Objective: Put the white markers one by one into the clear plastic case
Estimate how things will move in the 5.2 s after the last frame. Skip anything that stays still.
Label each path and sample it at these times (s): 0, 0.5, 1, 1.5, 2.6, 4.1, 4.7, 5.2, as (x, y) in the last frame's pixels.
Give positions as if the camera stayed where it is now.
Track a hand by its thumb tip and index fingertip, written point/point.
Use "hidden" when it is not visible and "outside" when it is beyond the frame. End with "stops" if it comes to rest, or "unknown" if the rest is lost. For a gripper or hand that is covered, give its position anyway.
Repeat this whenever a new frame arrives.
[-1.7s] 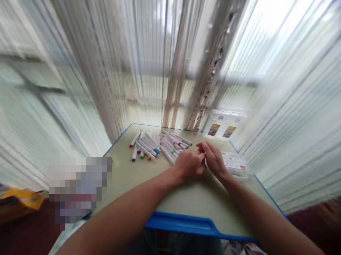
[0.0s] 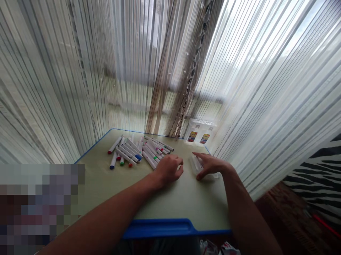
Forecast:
clear plastic hinged case: (205, 167) (188, 155) (181, 143) (182, 151) (179, 159) (179, 153) (179, 149) (179, 157)
left hand: (182, 167)/(182, 168) (195, 169)/(186, 147) (179, 149)/(179, 144) unknown
right hand: (199, 179)/(193, 154) (200, 138)/(184, 142) (190, 143)/(186, 140) (193, 142)/(188, 141) (194, 144)/(194, 154) (188, 146)/(183, 144) (188, 151)/(187, 138) (187, 149)/(185, 141)

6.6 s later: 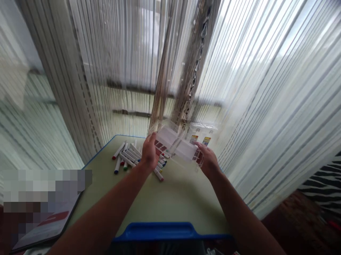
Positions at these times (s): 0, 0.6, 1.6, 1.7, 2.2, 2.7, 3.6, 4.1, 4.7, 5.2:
clear plastic hinged case: (177, 146) (192, 176) (187, 201) (187, 200) (190, 196) stops
left hand: (154, 133)/(158, 134) (177, 178)/(167, 159) (161, 197)/(158, 181) (161, 196)/(158, 180) (171, 198)/(165, 182) (171, 193)/(166, 179) (175, 156)/(171, 163) (176, 163)/(175, 163) (181, 168)/(180, 164) (176, 162)/(174, 162)
right hand: (195, 145)/(194, 144) (205, 159)/(201, 158) (195, 175)/(196, 179) (195, 174)/(195, 177) (198, 172)/(198, 174) (199, 164)/(199, 167) (201, 161)/(200, 165) (166, 153)/(166, 154) (133, 166)/(135, 162) (160, 144)/(161, 144)

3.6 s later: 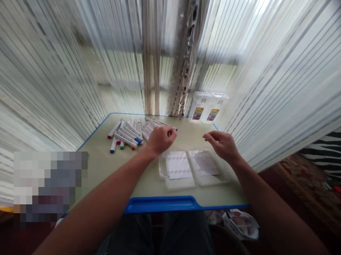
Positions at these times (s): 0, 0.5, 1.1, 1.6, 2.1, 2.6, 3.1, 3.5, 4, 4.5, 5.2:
white marker with green cap: hidden hidden hidden (157, 103) (199, 126) (193, 130) (186, 129) (183, 128) (185, 128) stops
left hand: (175, 132)/(171, 140) (176, 139)/(176, 139) (182, 144)/(181, 139) (176, 138)/(175, 138) (171, 122)/(173, 128) (180, 128)/(182, 132) (177, 129)/(178, 129) (172, 128)/(177, 127) (176, 129)/(180, 125) (178, 132)/(181, 126) (176, 128)/(179, 126)
right hand: (204, 135)/(203, 140) (162, 128)/(163, 130) (130, 145)/(133, 140) (155, 119)/(157, 120) (196, 124)/(193, 127) (193, 131)/(190, 128) (195, 127)/(192, 127) (196, 127)/(192, 127) (198, 128)/(195, 126) stops

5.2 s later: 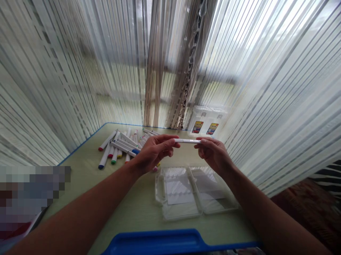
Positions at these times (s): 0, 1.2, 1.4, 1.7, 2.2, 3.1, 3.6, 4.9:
white marker with green cap: (187, 141) (187, 144) (187, 145) (187, 145) (187, 146) (189, 153) (188, 153) (184, 150)
left hand: (178, 141)/(180, 139) (179, 145)/(179, 143) (180, 146)/(178, 145) (181, 146)/(177, 147) (182, 149)/(179, 148) (186, 159)/(184, 153) (187, 157)/(185, 154) (182, 147)/(182, 148)
right hand: (201, 140)/(197, 139) (201, 142)/(197, 140) (200, 142)/(196, 141) (199, 142)/(196, 141) (196, 145)/(193, 143) (184, 157)/(189, 154) (184, 157)/(188, 155) (189, 153)/(186, 150)

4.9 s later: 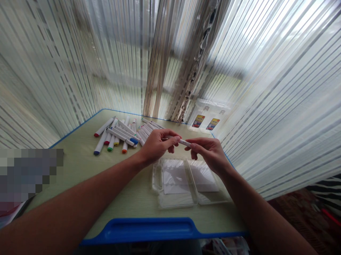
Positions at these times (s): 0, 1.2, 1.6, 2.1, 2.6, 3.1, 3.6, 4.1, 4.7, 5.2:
white marker with green cap: (184, 142) (184, 139) (184, 134) (186, 136) (188, 134) (187, 138) (187, 144) (186, 136) (187, 134) (187, 140)
left hand: (182, 139)/(182, 140) (176, 131)/(173, 134) (170, 128)/(174, 131) (177, 133)/(181, 134) (180, 133)/(186, 132) (181, 138)/(182, 137) (187, 145)/(185, 144) (175, 132)/(178, 133) (181, 133)/(180, 133) (186, 144)/(183, 140)
right hand: (189, 145)/(186, 142) (197, 145)/(186, 138) (198, 137)/(190, 135) (197, 136)/(195, 136) (201, 132)/(198, 133) (195, 138)/(194, 137) (185, 148)/(189, 146) (197, 136)/(192, 135) (202, 132)/(196, 133) (191, 141)/(193, 140)

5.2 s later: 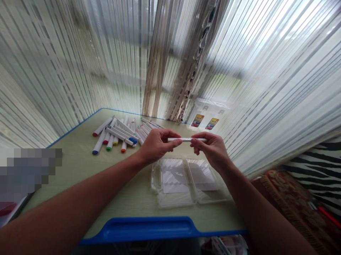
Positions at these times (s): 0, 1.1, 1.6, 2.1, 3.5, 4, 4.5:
left hand: (185, 143)/(182, 140) (184, 142)/(184, 139) (175, 134)/(181, 134) (183, 140)/(182, 138) (173, 131)/(179, 131) (183, 138)/(181, 137) (183, 139)/(185, 137)
right hand: (191, 141)/(192, 139) (189, 143)/(190, 141) (200, 135)/(191, 134) (193, 139)/(189, 138) (202, 133)/(191, 133) stops

